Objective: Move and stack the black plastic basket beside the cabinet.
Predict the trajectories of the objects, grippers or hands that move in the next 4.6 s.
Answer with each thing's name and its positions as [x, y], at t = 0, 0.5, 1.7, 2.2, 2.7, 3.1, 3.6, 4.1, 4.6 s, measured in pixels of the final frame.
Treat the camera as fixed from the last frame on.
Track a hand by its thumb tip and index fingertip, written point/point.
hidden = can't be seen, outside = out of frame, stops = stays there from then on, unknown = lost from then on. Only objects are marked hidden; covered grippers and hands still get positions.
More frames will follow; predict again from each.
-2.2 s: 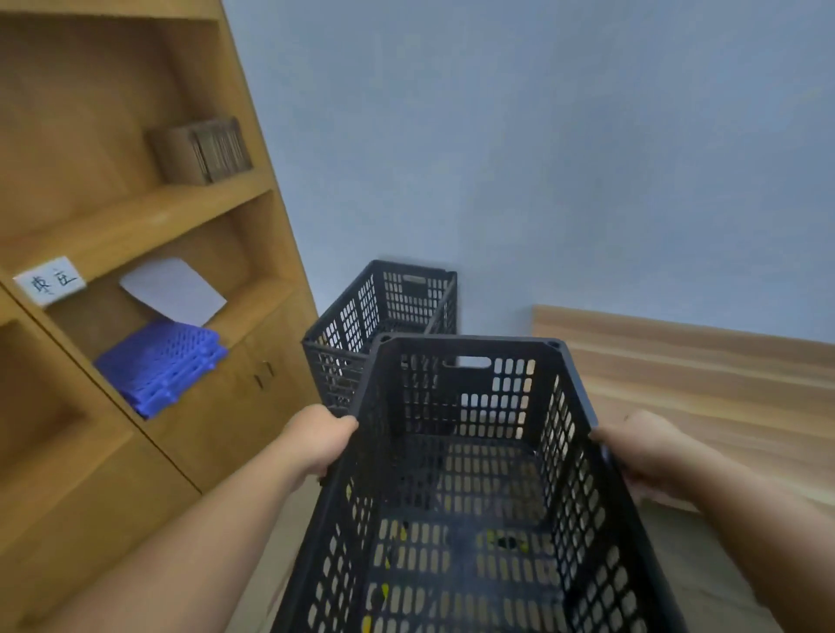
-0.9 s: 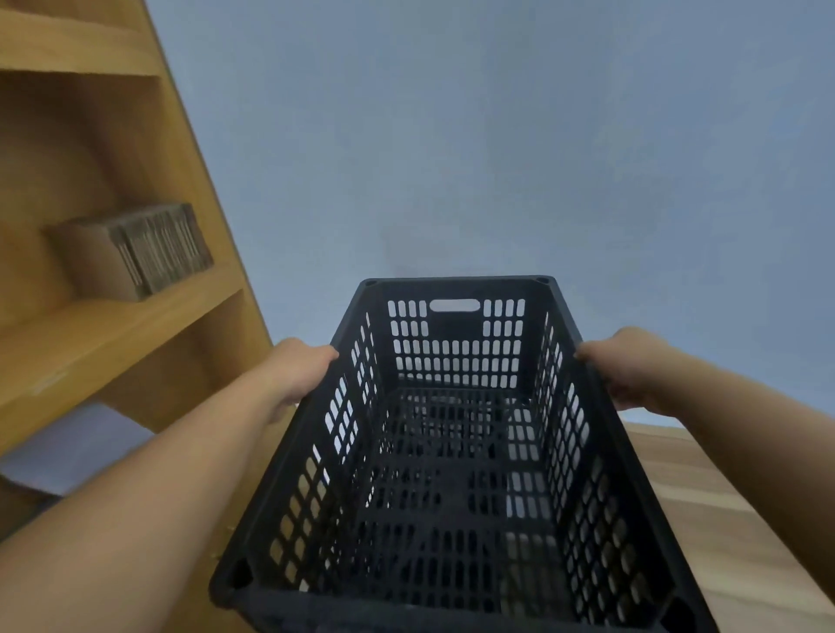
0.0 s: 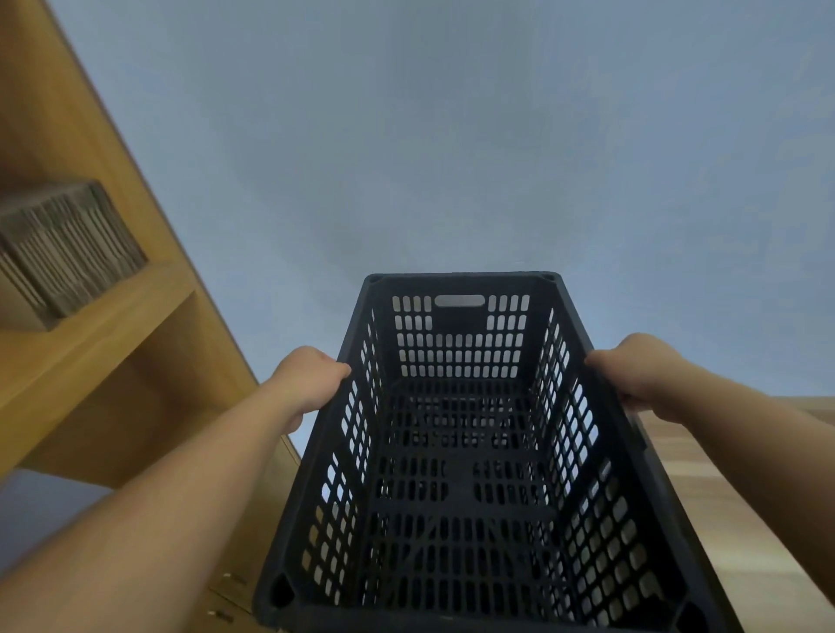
black plastic basket: [463, 450] [467, 449] [462, 458] [462, 457] [460, 465] [483, 467] [490, 471] stops
stack of black plastic baskets: hidden hidden hidden hidden hidden hidden outside [417, 621] [401, 607]
left hand: [344, 368]/[344, 388] [347, 358]/[342, 379] [352, 366]/[352, 375] [351, 376]/[354, 384] [329, 398]/[333, 406] [352, 434]/[349, 436] [393, 440]/[345, 391] [383, 373]/[361, 323] [367, 343]/[356, 311]
right hand: [597, 361]/[604, 381] [594, 358]/[604, 389] [608, 437]/[613, 420] [616, 429]/[615, 408] [601, 417]/[593, 396] [600, 383]/[594, 358] [610, 400]/[623, 372] [624, 509]/[662, 451] [602, 524]/[646, 483]

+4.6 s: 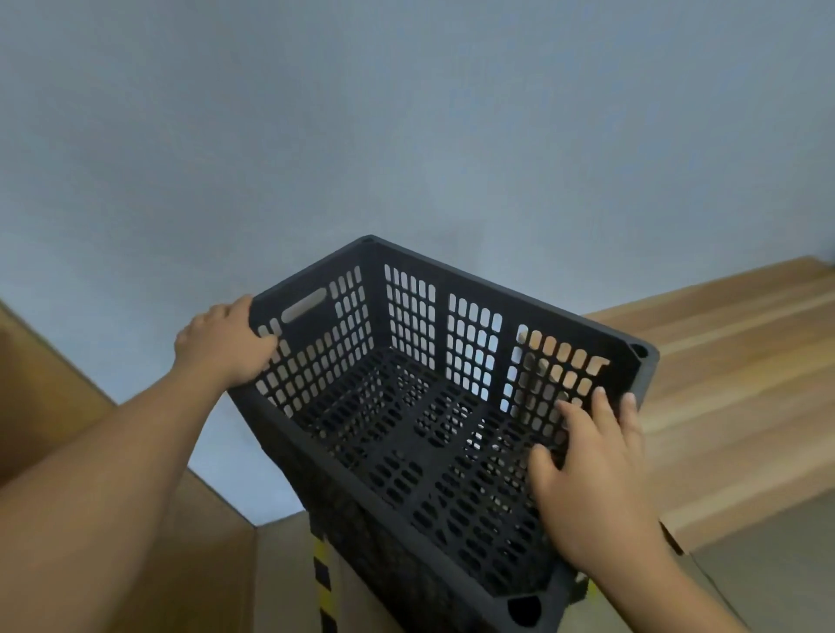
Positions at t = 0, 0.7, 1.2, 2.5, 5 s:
black plastic basket: [431, 418] [433, 388] [437, 359] [452, 370] [436, 366]
stack of black plastic baskets: [378, 581] [434, 585] [459, 546] [484, 548] [461, 532]
left hand: [271, 335]/[249, 304] [263, 358]/[224, 337] [279, 369]/[219, 359] [259, 427]/[255, 412] [310, 496]/[326, 475]
right hand: [538, 432]/[562, 387] [559, 359]/[543, 331] [544, 306]/[527, 291] [628, 359]/[596, 318] unknown

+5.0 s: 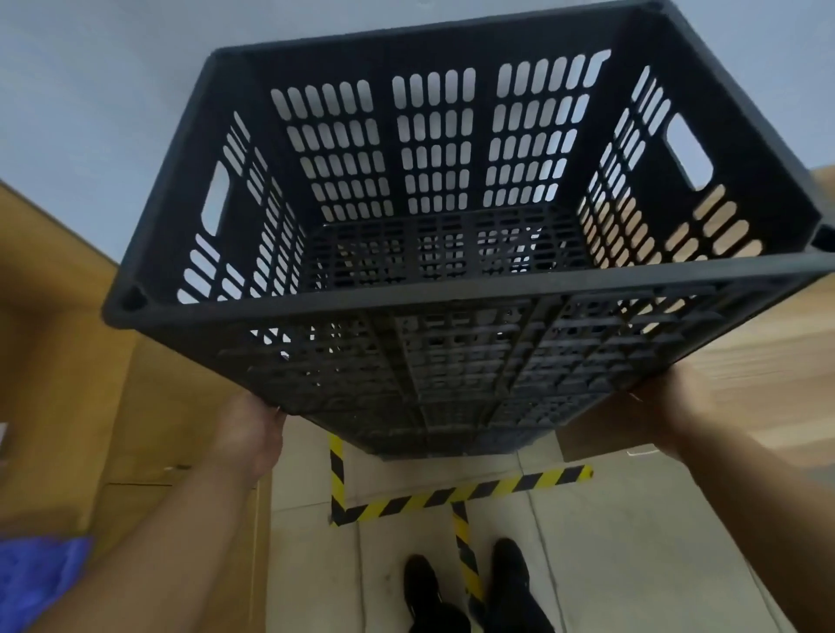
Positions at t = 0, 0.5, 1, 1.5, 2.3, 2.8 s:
black plastic basket: [444, 235] [438, 232] [451, 240] [438, 208] [427, 202] [443, 205]
stack of black plastic baskets: [444, 431] [433, 455] [445, 491] [461, 460] [460, 453] [483, 462]
left hand: [271, 372]/[293, 351] [135, 284]/[199, 269] [176, 271]/[184, 248] [178, 272]/[184, 246] [154, 246]/[160, 238] [133, 233]/[168, 244]

